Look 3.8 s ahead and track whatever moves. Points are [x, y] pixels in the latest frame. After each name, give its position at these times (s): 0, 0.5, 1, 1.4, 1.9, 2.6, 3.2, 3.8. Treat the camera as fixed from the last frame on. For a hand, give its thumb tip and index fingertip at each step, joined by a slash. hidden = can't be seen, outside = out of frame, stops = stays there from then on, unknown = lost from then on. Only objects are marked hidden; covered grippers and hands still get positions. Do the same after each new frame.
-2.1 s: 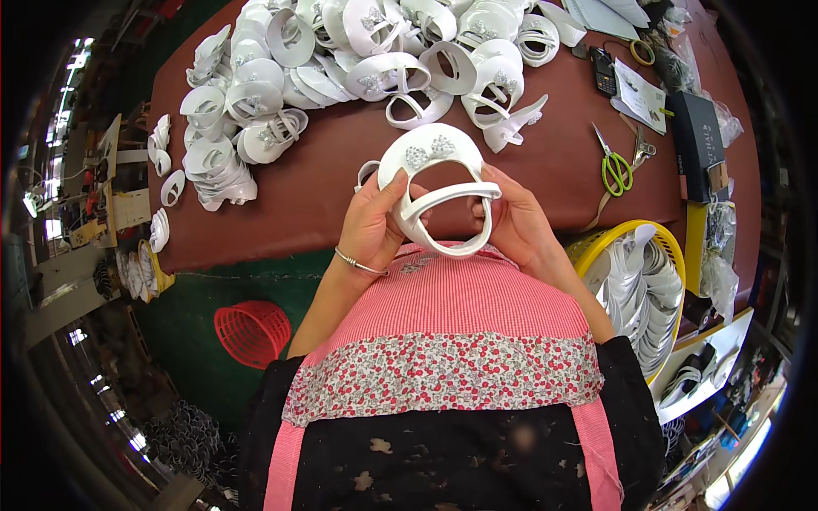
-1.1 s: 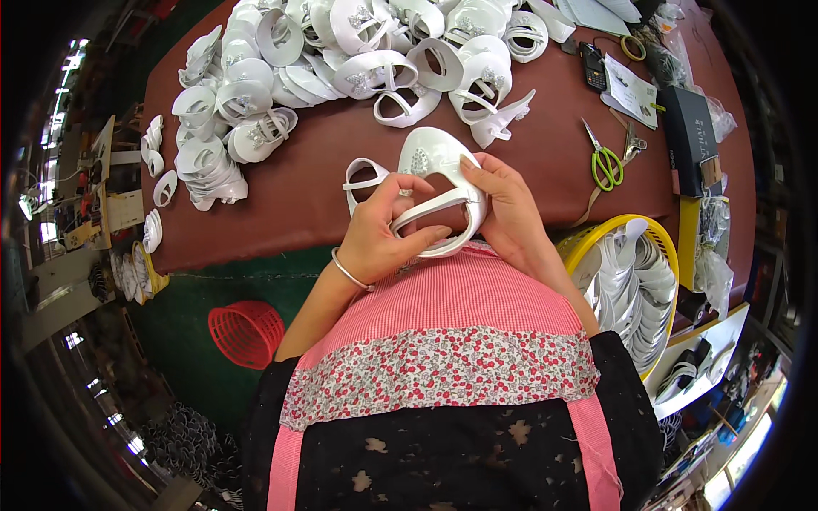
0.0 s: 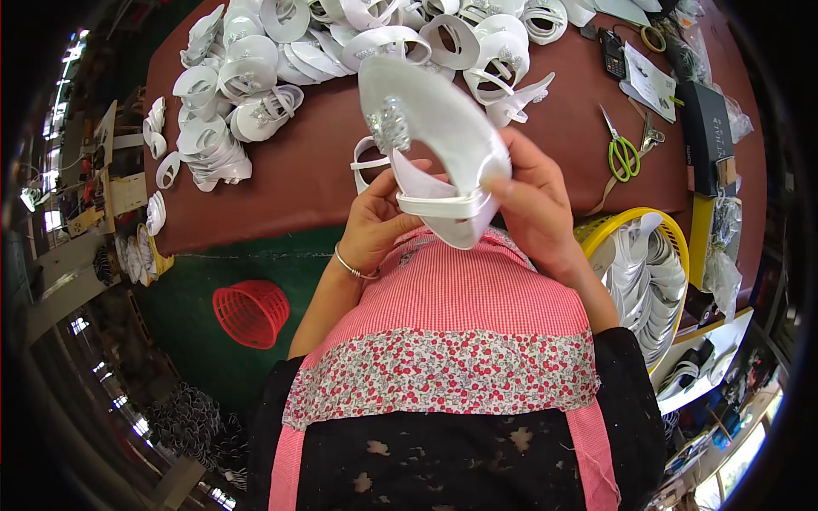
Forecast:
white shoe upper with bow: [432, 147] [492, 179] [471, 171] [437, 161] [370, 155] stops
white shoe upper with bow: [369, 164] [380, 176] [378, 141] [391, 158] [349, 154] [325, 169] [364, 155] hidden
white shoe upper with bow: [520, 101] [520, 101] [520, 101] [520, 101] [520, 101] [502, 158] [495, 161] [354, 169]
left hand: [424, 219]/[421, 166] [367, 150]/[367, 130] [356, 178]/[347, 161] [378, 188]/[381, 185] [372, 202]/[373, 187] [345, 197]/[332, 197] [433, 196]/[427, 179] [375, 211]/[371, 203]
right hand: [502, 167]/[473, 138] [486, 194]/[491, 176] [447, 203]/[453, 194] [415, 195]/[414, 192] [463, 159]/[478, 152] [483, 190]/[489, 182] [533, 189]/[530, 184] [501, 165]/[497, 161]

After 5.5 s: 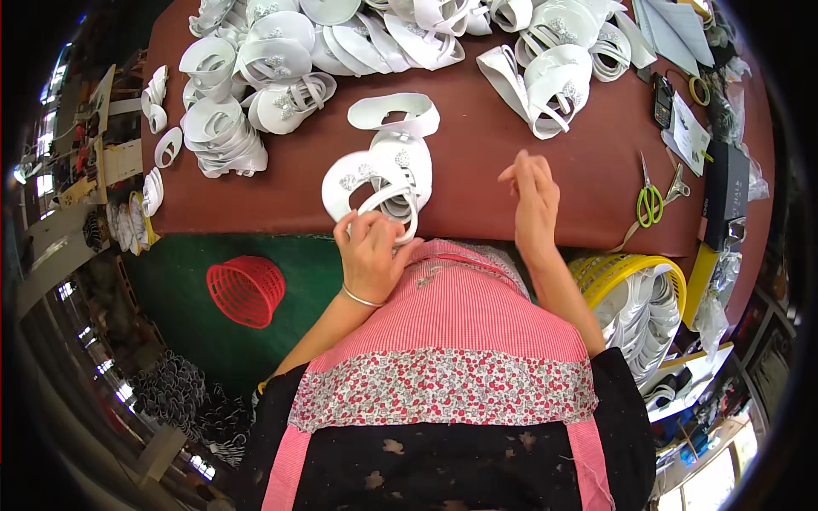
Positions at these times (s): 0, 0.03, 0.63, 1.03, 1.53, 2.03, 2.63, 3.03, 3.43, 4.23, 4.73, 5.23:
white shoe upper with bow: [367, 192] [373, 190] [392, 169] [403, 160] [403, 160] hidden hidden hidden hidden hidden hidden hidden
white shoe upper with bow: [394, 114] [394, 114] [411, 121] [460, 154] [468, 150] [459, 135] [381, 166] [399, 179] [405, 178] [396, 173] hidden hidden
white shoe upper with bow: [504, 79] [504, 79] [504, 79] [504, 79] [504, 79] [504, 79] [504, 79] [504, 79] [504, 84] [474, 188] [399, 179] [390, 179]
white shoe upper with bow: [559, 89] [559, 89] [559, 89] [559, 89] [559, 89] [559, 89] [559, 89] [559, 89] [559, 89] [559, 89] [560, 91] [430, 178]
green-handled scissors: [648, 195] [648, 195] [648, 195] [648, 195] [635, 177] [544, 228] [612, 202] [621, 204] [615, 208] stops
left hand: [427, 242]/[407, 227] [421, 246]/[404, 234] [405, 210]/[386, 191] [428, 200]/[431, 184] [405, 199]/[421, 191] [401, 197]/[420, 184] [347, 232]/[366, 232] [419, 220]/[408, 223] [425, 214]/[399, 200] [390, 192]/[424, 192] [431, 224]/[422, 220] [404, 178]/[431, 175]
right hand: [501, 167]/[497, 180] [497, 158]/[496, 167] [455, 151]/[448, 147] [518, 182]/[507, 171] [636, 195]/[646, 187] [534, 240]/[561, 215] [604, 207]/[619, 203] [592, 186]/[602, 175] [527, 87]/[533, 85] [513, 163]/[500, 158] [538, 130]/[548, 122] [498, 230]/[494, 210]

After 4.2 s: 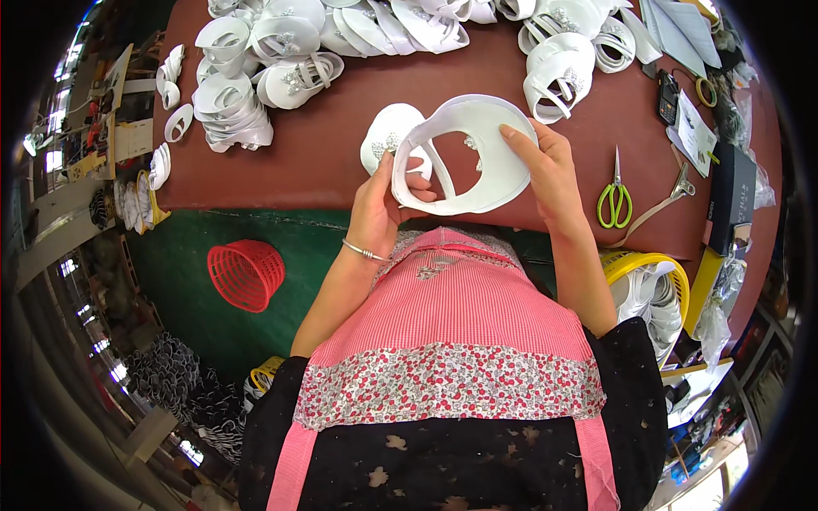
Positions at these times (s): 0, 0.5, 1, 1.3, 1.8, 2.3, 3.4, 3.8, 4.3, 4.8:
white shoe upper with bow: [465, 153] [396, 152] [379, 134] [379, 134] hidden hidden hidden hidden hidden hidden
white shoe upper with bow: [559, 77] [561, 77] [418, 134] [450, 163] [396, 157] [404, 150] [391, 132] stops
white shoe upper with bow: hidden hidden [557, 63] [557, 63] [557, 63] [557, 63] [421, 159] [438, 149] [457, 175] [472, 173]
left hand: [383, 158]/[418, 162] [427, 202]/[418, 196] [396, 142]/[424, 143] [386, 152]/[417, 150] [429, 226]/[416, 223] [435, 206]/[422, 206] [420, 166]/[426, 175] [391, 138]/[406, 148] [437, 159]/[445, 168] [451, 162]/[454, 167]
right hand: [506, 133]/[494, 131] [539, 117]/[549, 109] [488, 197]/[483, 174] [499, 156]/[475, 148] [452, 168]/[442, 161] [545, 113]/[556, 106] [454, 185]/[456, 163] [486, 209]/[495, 201] [470, 193]/[472, 192] [477, 188]/[479, 189]

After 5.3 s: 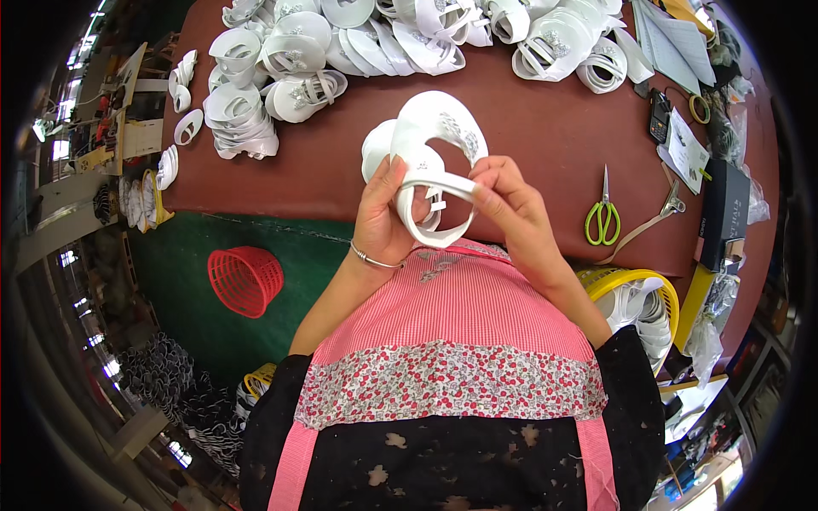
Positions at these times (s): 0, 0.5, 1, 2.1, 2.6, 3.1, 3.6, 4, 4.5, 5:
white shoe upper with bow: [438, 164] [426, 169] [399, 181] [426, 181] [398, 170] hidden hidden hidden [394, 164] [394, 164]
nested bunch of white shoe uppers: [304, 96] [304, 96] [304, 96] [304, 96] [321, 99] [340, 131] [386, 147] [408, 132] [451, 118] [425, 130]
left hand: [390, 155]/[414, 162] [421, 212]/[406, 200] [427, 235]/[423, 229] [337, 126]/[312, 141] [318, 116]/[302, 124] [301, 100]/[299, 85] [341, 138]/[347, 123] [410, 199]/[374, 181] [311, 161]/[305, 145] [400, 191]/[394, 152]
right hand: [473, 199]/[468, 199] [460, 165]/[448, 152] [433, 174]/[421, 179] [482, 182]/[493, 180] [467, 153]/[474, 136] [405, 141]/[382, 133] [442, 155]/[408, 138] [427, 163]/[410, 132] [524, 121]/[512, 136] [502, 113]/[471, 100]

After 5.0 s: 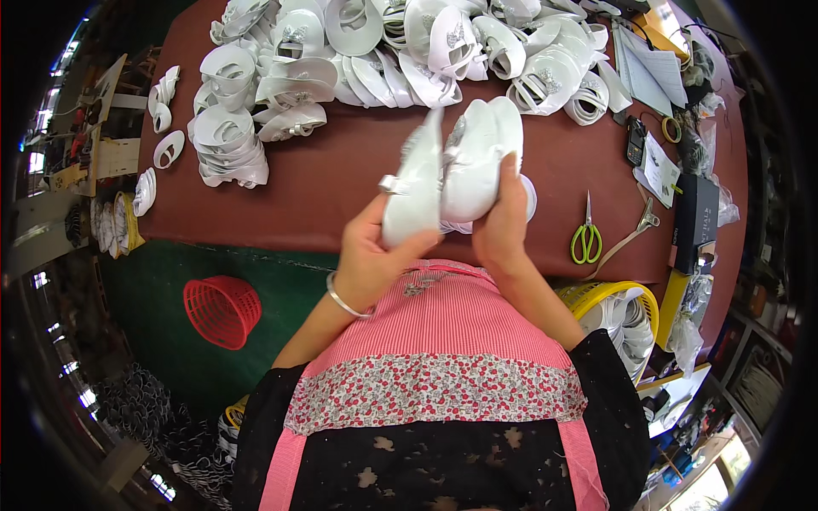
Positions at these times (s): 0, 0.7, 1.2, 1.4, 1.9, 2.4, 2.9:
nested bunch of white shoe uppers: [447, 172] [359, 176] [406, 184] [463, 181] [532, 181] [560, 206] [514, 202]
left hand: [424, 232]/[416, 193] [359, 211]/[352, 175] [415, 250]/[408, 203] [436, 251]/[434, 218] [469, 153]/[489, 196] [522, 208]/[520, 206] [408, 191]/[403, 189]
right hand: [514, 157]/[483, 142] [560, 169]/[548, 177] [552, 172]/[536, 166] [530, 176]/[497, 166] [485, 228]/[507, 198] [541, 223]/[561, 206] [502, 197]/[506, 206]

